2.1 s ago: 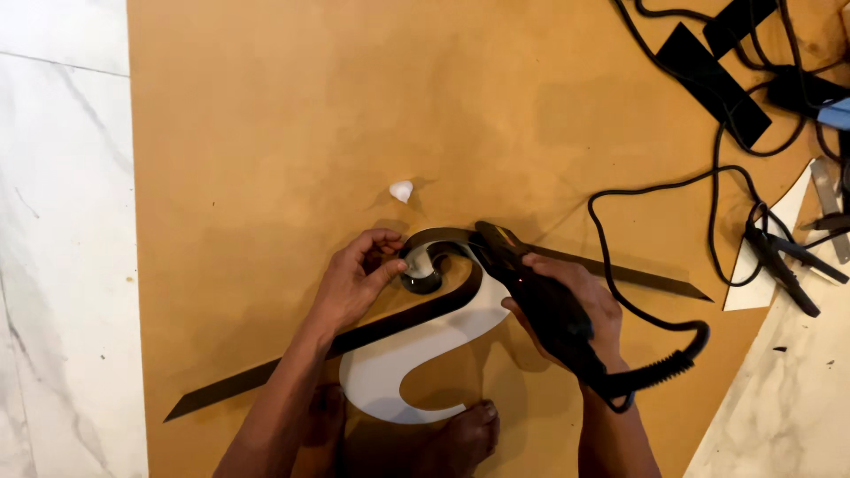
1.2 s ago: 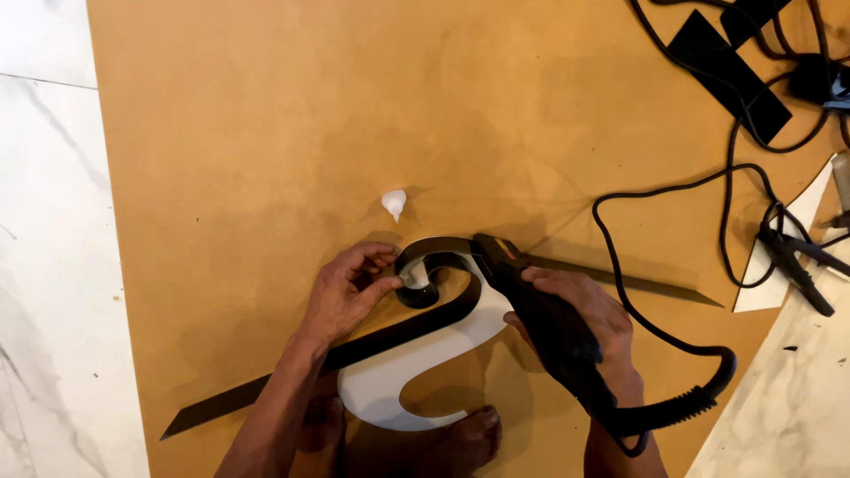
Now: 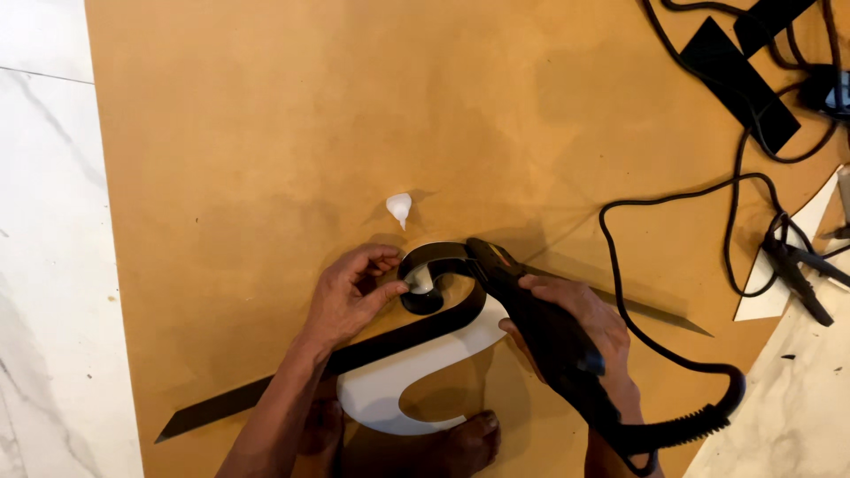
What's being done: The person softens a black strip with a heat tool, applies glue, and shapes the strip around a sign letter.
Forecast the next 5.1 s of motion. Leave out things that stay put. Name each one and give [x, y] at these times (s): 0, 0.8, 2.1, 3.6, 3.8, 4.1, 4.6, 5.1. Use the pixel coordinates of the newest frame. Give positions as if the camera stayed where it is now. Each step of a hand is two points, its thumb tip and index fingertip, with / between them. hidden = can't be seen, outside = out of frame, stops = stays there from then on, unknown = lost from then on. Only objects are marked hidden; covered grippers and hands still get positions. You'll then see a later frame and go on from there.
black hair straightener: [542, 329] [549, 332] [559, 336] [558, 338] [565, 342] [569, 345] [556, 177] [499, 171]
long black strip: [434, 252] [438, 251] [448, 251] [447, 251] [447, 251] [448, 253] [446, 254] [452, 252]
right hand: [510, 330]/[529, 288] [511, 328]/[544, 298] [523, 331]/[556, 304] [520, 330]/[552, 301] [528, 337]/[559, 307] [530, 341]/[565, 309] [538, 216]/[603, 132] [531, 267]/[534, 238]

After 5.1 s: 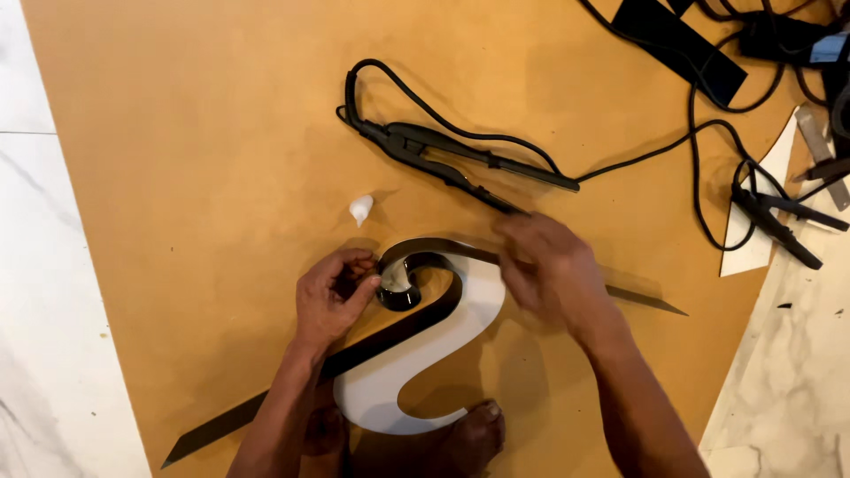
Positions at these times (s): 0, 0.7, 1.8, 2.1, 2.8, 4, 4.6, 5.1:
left hand: [381, 277]/[369, 256] [384, 276]/[372, 254] [415, 258]/[414, 224] [408, 249]/[410, 225] [417, 250]/[408, 222] [417, 248]/[406, 217] stops
right hand: [492, 247]/[489, 218] [524, 270]/[519, 260] [522, 277]/[512, 268] [523, 274]/[512, 264] [525, 270]/[512, 262] [510, 259]/[500, 254] stops

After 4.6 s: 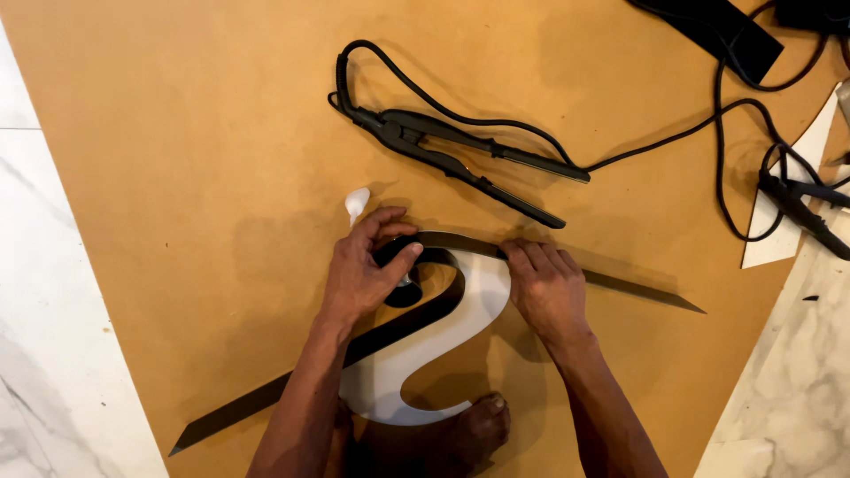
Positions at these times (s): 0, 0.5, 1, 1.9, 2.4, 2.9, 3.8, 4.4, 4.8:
left hand: [419, 249]/[405, 211] [421, 249]/[406, 210] [422, 248]/[406, 209] [419, 249]/[407, 210] [432, 272]/[434, 218] [448, 279]/[447, 194] [492, 338]/[457, 268] [476, 340]/[430, 264] [470, 327]/[412, 252]

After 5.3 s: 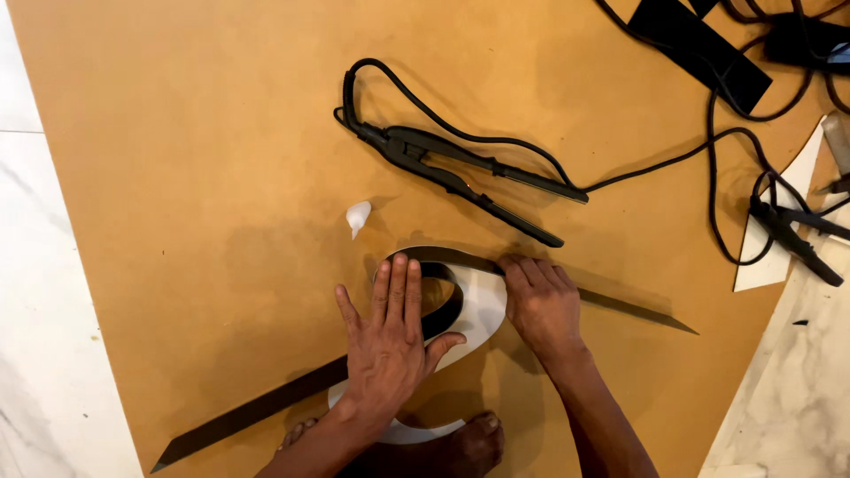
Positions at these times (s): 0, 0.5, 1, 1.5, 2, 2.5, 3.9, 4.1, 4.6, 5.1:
small white glue bottle: [357, 216] [357, 216] [357, 216] [357, 216] [357, 216] [357, 216] [462, 310] [460, 300] [460, 294] [445, 394]
left hand: [467, 337]/[412, 262] [466, 336]/[413, 262] [466, 334]/[413, 263] [465, 334]/[413, 263] [463, 336]/[413, 265] [384, 287]/[368, 280] [461, 296]/[468, 315] [458, 282]/[465, 303] [459, 278]/[465, 296] [454, 402]/[452, 406]

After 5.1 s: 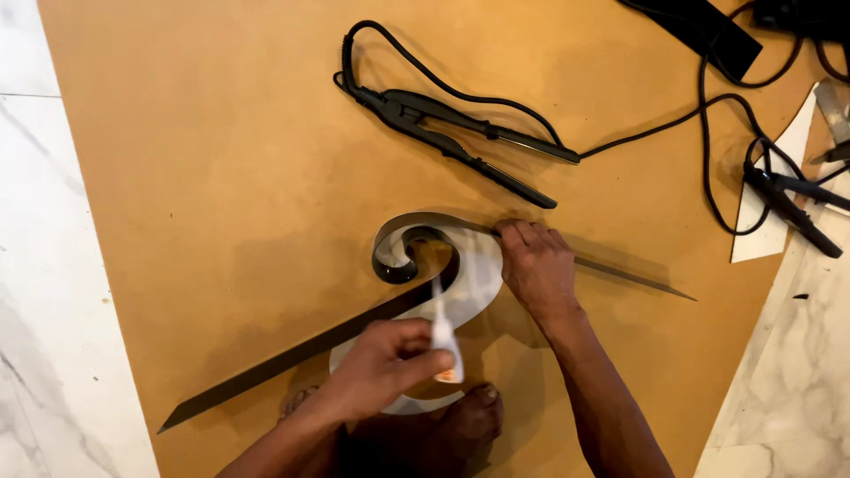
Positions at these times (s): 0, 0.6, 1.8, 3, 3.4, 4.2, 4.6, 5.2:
small white glue bottle: [445, 348] [339, 179] [342, 185] stops
long black strip: [417, 218] [420, 219] [431, 217] [433, 219] [433, 218] [432, 218] [432, 219] [460, 222]
left hand: [453, 353]/[451, 358] [353, 184]/[341, 165] [420, 221]/[391, 199] [424, 224]/[384, 193] [425, 223]/[385, 193] [425, 224]/[385, 194] [424, 222]/[389, 192] [467, 245]/[474, 206]

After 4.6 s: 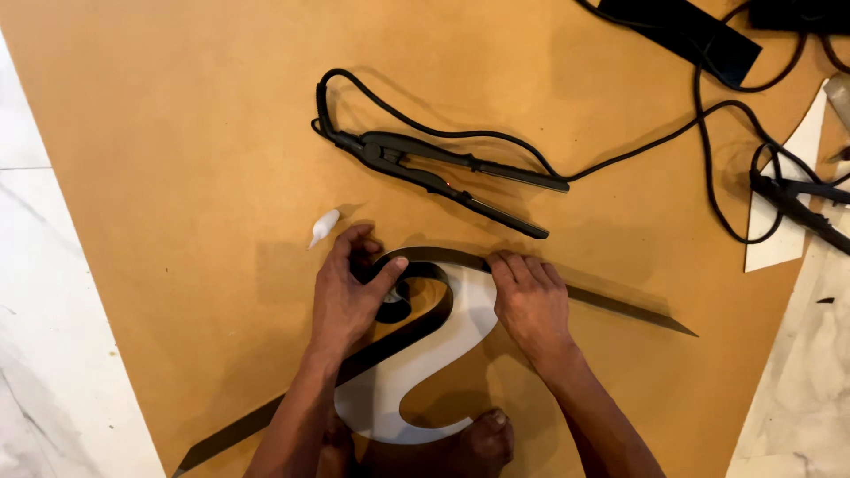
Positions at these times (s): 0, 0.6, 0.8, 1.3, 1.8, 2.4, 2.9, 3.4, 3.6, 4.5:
long black strip: [418, 254] [446, 256] [420, 254] [416, 256] [414, 255] [408, 258] [418, 256] stops
left hand: [408, 261]/[372, 229] [452, 282]/[456, 243] [475, 337]/[449, 271] [473, 339]/[439, 272] [464, 342]/[423, 281] [461, 345]/[412, 286] [469, 329]/[432, 266] [472, 326]/[434, 263] unknown

